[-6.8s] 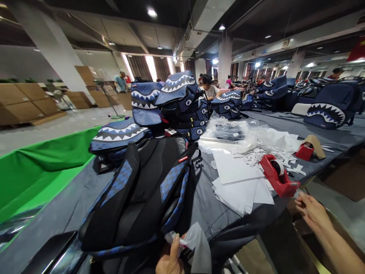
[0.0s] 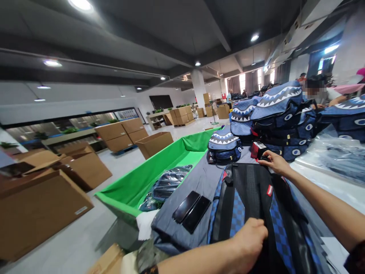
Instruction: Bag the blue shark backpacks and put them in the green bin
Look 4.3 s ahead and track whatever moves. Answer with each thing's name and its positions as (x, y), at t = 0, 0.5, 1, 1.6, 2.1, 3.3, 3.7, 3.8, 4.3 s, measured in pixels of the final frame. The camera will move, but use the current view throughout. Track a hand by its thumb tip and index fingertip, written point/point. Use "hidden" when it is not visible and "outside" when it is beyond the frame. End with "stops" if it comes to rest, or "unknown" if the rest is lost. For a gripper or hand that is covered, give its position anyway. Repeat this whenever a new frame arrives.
blue shark backpack: (255, 219) (248, 205) (249, 196) (259, 223) (263, 229) (259, 215) (263, 223) (267, 228) (263, 216)
left hand: (275, 235)/(281, 241) (231, 166)/(230, 170) (237, 167)/(235, 168) (238, 185)/(241, 180) (246, 178)/(246, 178) (271, 200)/(266, 188) (258, 188)/(258, 184) (256, 186)/(256, 182) (278, 244)/(275, 244)
right hand: (256, 159)/(263, 159) (254, 172)/(258, 167) (257, 177)/(258, 171) (264, 192)/(266, 186) (259, 180)/(264, 178) (264, 179)/(264, 173) (265, 182)/(262, 178) (264, 199)/(259, 194) (266, 209)/(260, 201)

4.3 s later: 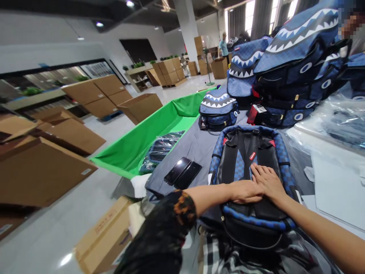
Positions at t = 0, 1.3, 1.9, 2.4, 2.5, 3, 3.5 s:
blue shark backpack: (251, 179) (247, 186) (250, 172) stops
large clear plastic bag: hidden hidden hidden hidden outside (281, 145) (264, 161)
left hand: (261, 202)/(258, 201) (260, 182)/(255, 165) (255, 173)/(256, 157) (255, 174)/(255, 157) (256, 174)/(256, 157) (263, 162)/(260, 152) (233, 168)/(228, 179)
right hand: (255, 173)/(250, 166) (264, 166)/(256, 158) (313, 144)/(313, 147) unknown

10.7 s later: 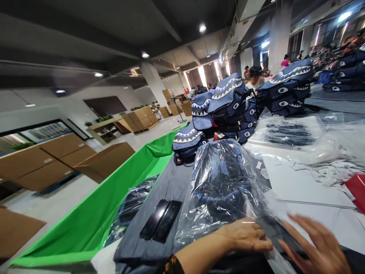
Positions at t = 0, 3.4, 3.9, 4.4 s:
large clear plastic bag: (222, 198) (225, 199) (232, 202) (226, 193)
left hand: (264, 245)/(266, 247) (176, 261)/(175, 265) (176, 270)/(182, 262) (173, 224)/(183, 231)

